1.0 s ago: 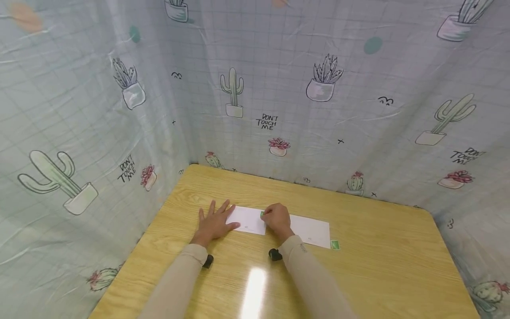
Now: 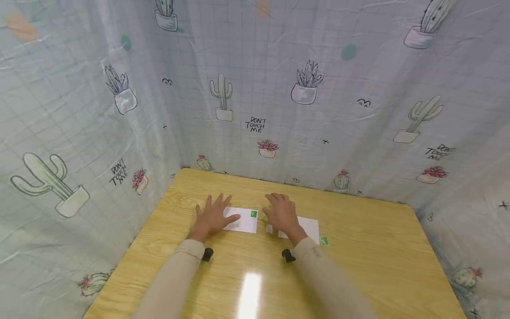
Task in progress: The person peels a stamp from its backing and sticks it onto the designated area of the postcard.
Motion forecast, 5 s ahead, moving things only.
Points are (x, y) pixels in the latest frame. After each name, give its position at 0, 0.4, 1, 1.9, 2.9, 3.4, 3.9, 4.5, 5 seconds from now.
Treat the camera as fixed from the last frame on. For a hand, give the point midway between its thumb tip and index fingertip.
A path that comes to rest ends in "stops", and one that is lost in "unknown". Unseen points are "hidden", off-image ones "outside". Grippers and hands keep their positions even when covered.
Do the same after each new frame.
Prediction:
left hand: (233, 206) (247, 195) unknown
right hand: (263, 202) (271, 192) (289, 185) (314, 190) (323, 214) (323, 230) (322, 239) (321, 240) (325, 240)

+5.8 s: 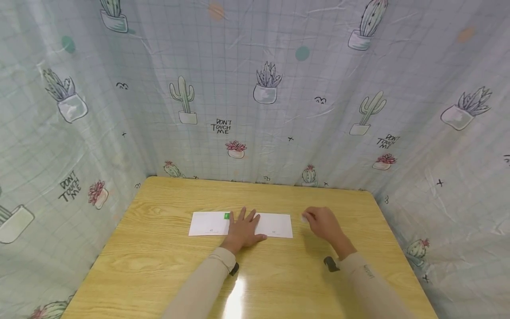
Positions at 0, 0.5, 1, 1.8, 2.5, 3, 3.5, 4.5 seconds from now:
green postage stamp: (305, 219) (300, 214) (293, 212) (281, 210) (271, 208) stops
left hand: (262, 226) (262, 226) (268, 223) (278, 210) (271, 208) stops
right hand: (302, 216) (297, 211) (287, 210) (275, 210) (270, 214) (268, 216) (269, 215) (272, 212)

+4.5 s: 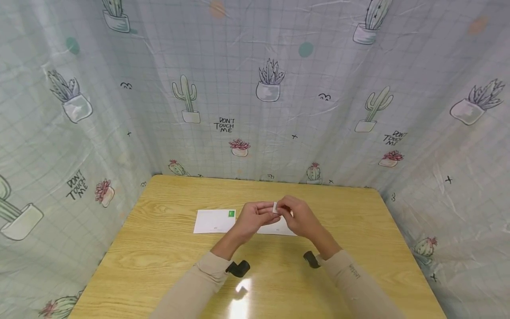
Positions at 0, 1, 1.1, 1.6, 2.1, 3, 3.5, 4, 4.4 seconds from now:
small white stamp backing paper: hidden hidden hidden (277, 209) (298, 204) (335, 218) (321, 233) stops
left hand: (275, 209) (275, 208) (275, 208) (274, 208) (272, 206) (271, 202) (275, 200) (283, 206) (286, 212)
right hand: (275, 211) (272, 213) (272, 213) (278, 209) (300, 206) (336, 219) (323, 219) (284, 212) (285, 211)

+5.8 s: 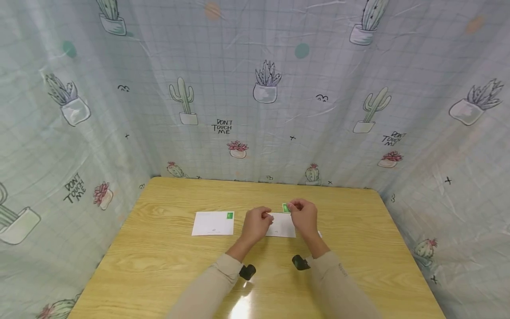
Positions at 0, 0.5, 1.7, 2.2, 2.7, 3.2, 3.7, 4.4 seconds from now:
green postage stamp: (286, 207) (291, 210) (292, 217) (290, 218) (290, 217) (289, 217) (289, 216) hidden
left hand: (271, 213) (262, 218) (264, 223) stops
right hand: (287, 205) (292, 208) (293, 214) stops

